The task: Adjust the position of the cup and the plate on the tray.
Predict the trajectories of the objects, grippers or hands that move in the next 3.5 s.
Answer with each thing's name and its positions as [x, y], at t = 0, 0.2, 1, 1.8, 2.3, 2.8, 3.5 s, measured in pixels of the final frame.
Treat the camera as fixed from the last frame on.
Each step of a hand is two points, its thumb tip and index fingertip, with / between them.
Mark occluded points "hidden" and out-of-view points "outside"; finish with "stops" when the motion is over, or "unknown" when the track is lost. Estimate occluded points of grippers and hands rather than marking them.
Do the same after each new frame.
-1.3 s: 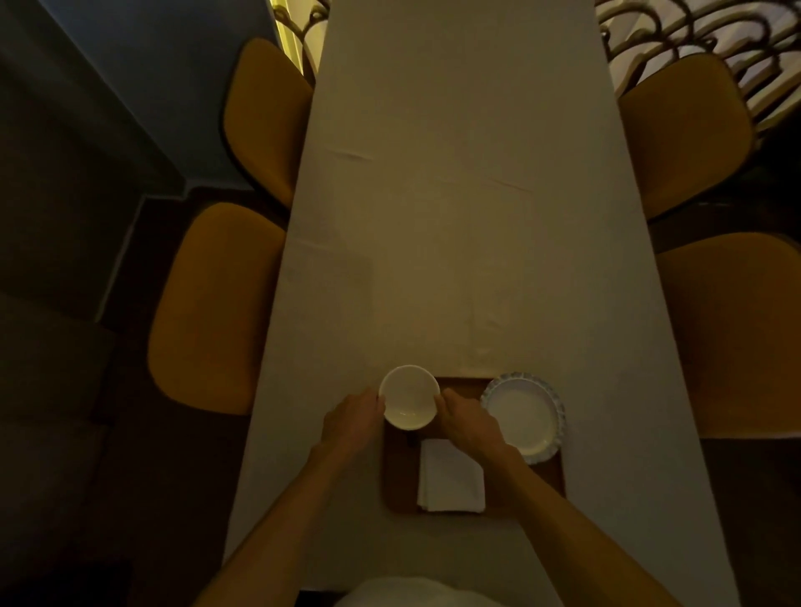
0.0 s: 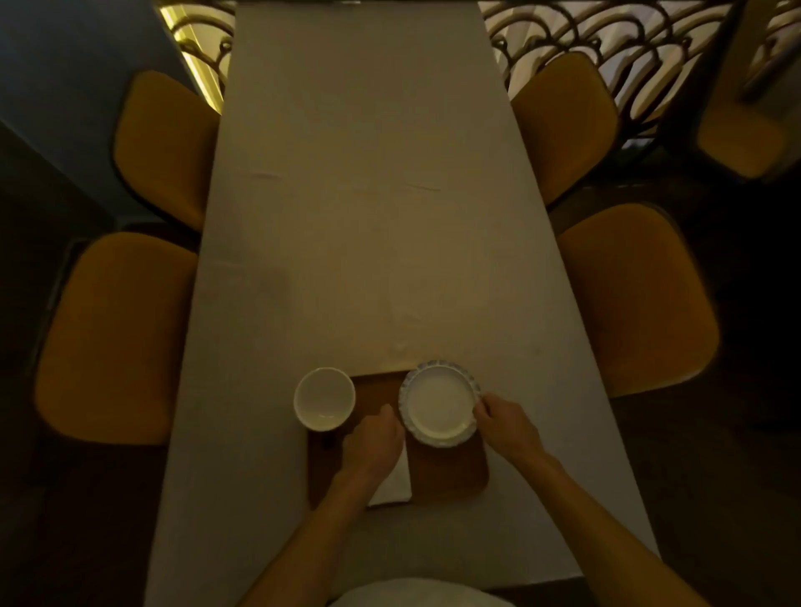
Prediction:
left hand: [395, 419]/[390, 434] [398, 415]/[395, 417] [401, 391]/[397, 405] [398, 394]/[397, 408] [381, 406]/[379, 425] [352, 469]/[342, 488] [362, 479]/[350, 494]
right hand: [478, 402]/[485, 421] [494, 403]/[501, 419] [481, 405]/[486, 423] [478, 408]/[482, 419] [479, 400]/[488, 412] [413, 476]/[425, 489] [411, 474]/[424, 481]

